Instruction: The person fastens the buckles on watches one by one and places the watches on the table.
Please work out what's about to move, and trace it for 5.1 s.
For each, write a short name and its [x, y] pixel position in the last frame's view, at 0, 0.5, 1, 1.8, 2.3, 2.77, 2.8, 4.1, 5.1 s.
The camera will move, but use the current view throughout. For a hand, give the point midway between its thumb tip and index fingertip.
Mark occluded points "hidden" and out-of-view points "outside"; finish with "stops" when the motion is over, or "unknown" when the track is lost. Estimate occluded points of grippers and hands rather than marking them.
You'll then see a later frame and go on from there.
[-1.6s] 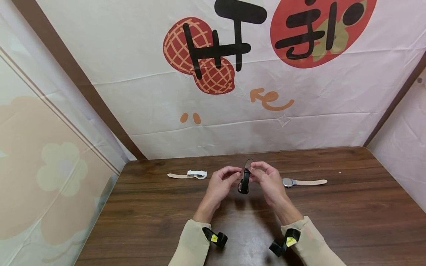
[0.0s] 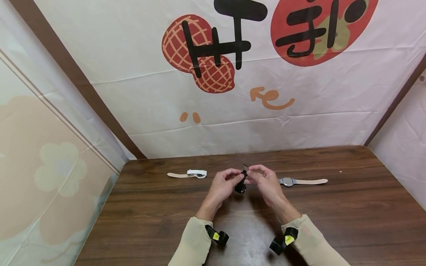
right hand: [239, 170] [238, 172] [239, 173] [237, 171] [238, 173] [239, 172] [239, 172] [242, 178] [239, 177]

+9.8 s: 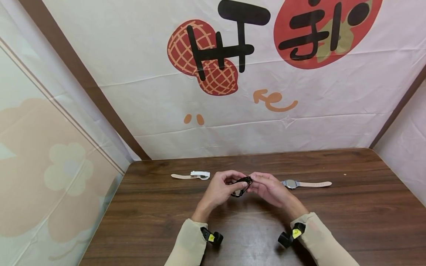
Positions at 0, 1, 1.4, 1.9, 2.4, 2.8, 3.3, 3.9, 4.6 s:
black strap watch: [243, 185] [243, 184] [242, 184] [242, 186] [244, 187] [243, 186] [240, 186] [236, 187] [233, 187]
left hand: [238, 181] [239, 180] [241, 180] [240, 179] [239, 179] [235, 177] [231, 179] [225, 180] [222, 180]
right hand: [240, 179] [240, 179] [240, 179] [239, 178] [239, 175] [238, 179] [236, 180] [231, 181] [229, 181]

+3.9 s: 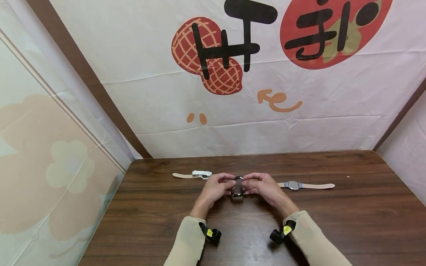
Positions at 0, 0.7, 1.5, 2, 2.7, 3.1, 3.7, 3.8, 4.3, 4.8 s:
left hand: [228, 180] [224, 180] [221, 180] [221, 180] [219, 180] [218, 179] [217, 178] [217, 177] [221, 174] [228, 172]
right hand: [234, 181] [231, 182] [231, 181] [230, 181] [230, 181] [231, 181] [237, 180] [240, 179] [249, 177] [258, 175]

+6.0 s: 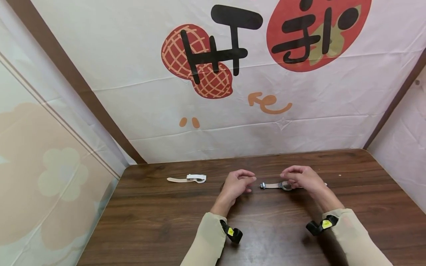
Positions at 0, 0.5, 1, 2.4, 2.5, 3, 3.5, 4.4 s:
light blue watch with beige strap lining: [287, 185] [287, 185] [287, 185] [295, 184] [295, 184] [291, 185] [279, 189] [240, 194]
left hand: [246, 177] [255, 179] [257, 179] [258, 182] [258, 180] [256, 172] [245, 168] [222, 166]
right hand: [272, 175] [282, 174] [291, 175] [309, 181] [309, 180] [307, 175] [297, 171] [277, 166]

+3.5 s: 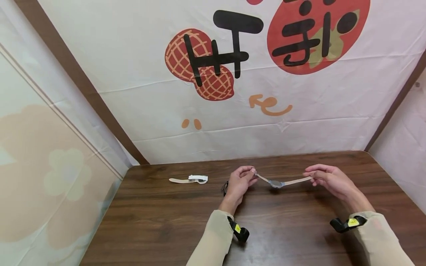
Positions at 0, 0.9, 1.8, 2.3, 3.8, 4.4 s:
light blue watch with beige strap lining: [276, 184] [254, 182] [243, 183] [238, 186] [240, 191] [244, 193]
left hand: [246, 169] [223, 167] [213, 167] [211, 167] [217, 167] [223, 169]
right hand: [298, 172] [278, 167] [265, 166] [259, 168] [246, 164] [243, 168]

